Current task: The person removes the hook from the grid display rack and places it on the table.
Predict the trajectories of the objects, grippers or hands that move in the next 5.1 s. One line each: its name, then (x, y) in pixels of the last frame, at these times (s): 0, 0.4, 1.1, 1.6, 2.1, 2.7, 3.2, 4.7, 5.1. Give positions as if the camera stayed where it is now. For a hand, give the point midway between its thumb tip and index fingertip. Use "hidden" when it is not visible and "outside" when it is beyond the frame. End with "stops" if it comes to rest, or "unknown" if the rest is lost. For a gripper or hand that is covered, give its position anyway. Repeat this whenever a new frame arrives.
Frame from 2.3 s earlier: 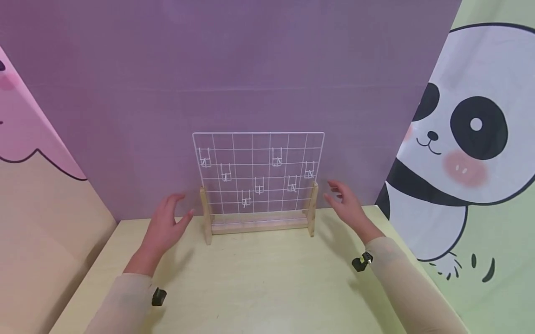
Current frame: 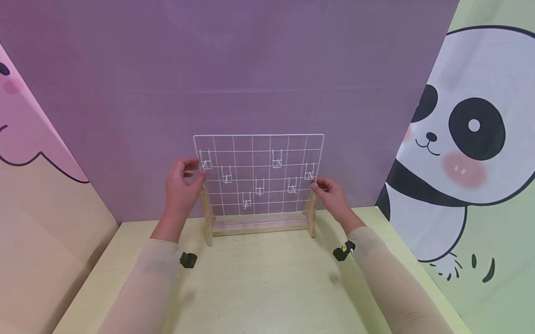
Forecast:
white wire hook: (206, 162) (206, 162) (207, 162) (206, 158) (203, 161) (198, 177) (203, 185) (222, 216) (225, 222)
left hand: (197, 166) (200, 164) (201, 166) (198, 159) (194, 162) (191, 179) (194, 186) (213, 215) (216, 221)

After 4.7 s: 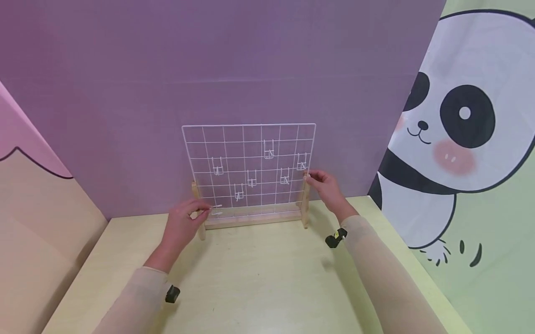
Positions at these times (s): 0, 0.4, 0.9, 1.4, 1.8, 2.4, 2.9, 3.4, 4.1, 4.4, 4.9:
white wire hook: (214, 210) (217, 215) (220, 220) (222, 223) (222, 225) (222, 229) stops
left hand: (204, 209) (208, 214) (210, 219) (212, 223) (212, 226) (212, 230) (213, 233) (213, 236) (212, 238) (212, 238) (214, 233)

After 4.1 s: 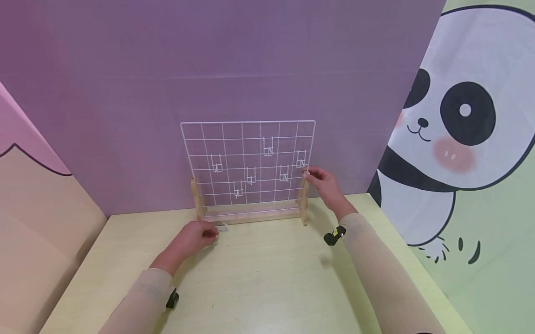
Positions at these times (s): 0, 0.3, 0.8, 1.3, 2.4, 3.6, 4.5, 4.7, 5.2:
white wire hook: (217, 164) (217, 164) (217, 164) (217, 164) (217, 164) (214, 161) (209, 168) (207, 171) (205, 179)
left hand: (212, 236) (212, 235) (213, 231) (212, 207) (211, 171) (209, 167) (201, 173) (200, 176) (199, 184)

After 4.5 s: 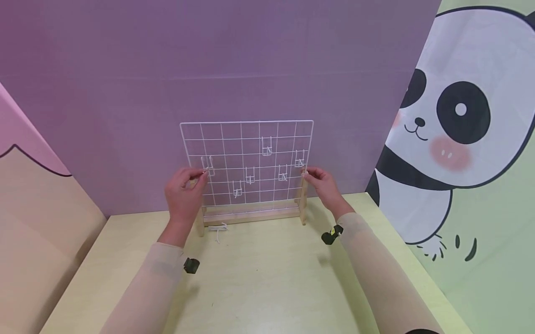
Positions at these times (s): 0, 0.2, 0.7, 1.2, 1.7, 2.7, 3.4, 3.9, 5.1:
white wire hook: (208, 168) (207, 171) (204, 178) (208, 188) (211, 195) (220, 203) (231, 210) (236, 215) (240, 219)
left hand: (200, 173) (199, 176) (198, 184) (201, 191) (204, 198) (211, 206) (220, 211) (226, 217) (229, 221)

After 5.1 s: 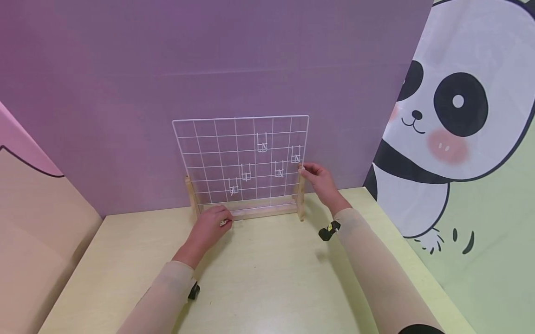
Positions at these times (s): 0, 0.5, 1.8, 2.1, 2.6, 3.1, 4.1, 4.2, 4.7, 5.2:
left hand: (226, 220) (225, 221) (227, 227) (228, 228) (228, 229) (227, 231) (225, 212) (224, 207) (225, 197) (227, 194)

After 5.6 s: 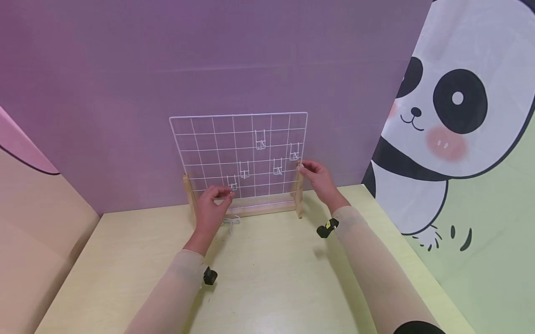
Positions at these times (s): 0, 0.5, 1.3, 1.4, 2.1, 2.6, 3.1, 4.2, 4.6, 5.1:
white wire hook: (232, 185) (232, 185) (231, 181) (231, 181) (229, 184) (230, 187) (234, 191) (243, 195) (246, 197) (248, 200)
left hand: (226, 193) (226, 192) (222, 185) (222, 185) (220, 188) (220, 191) (223, 193) (232, 197) (234, 199) (237, 202)

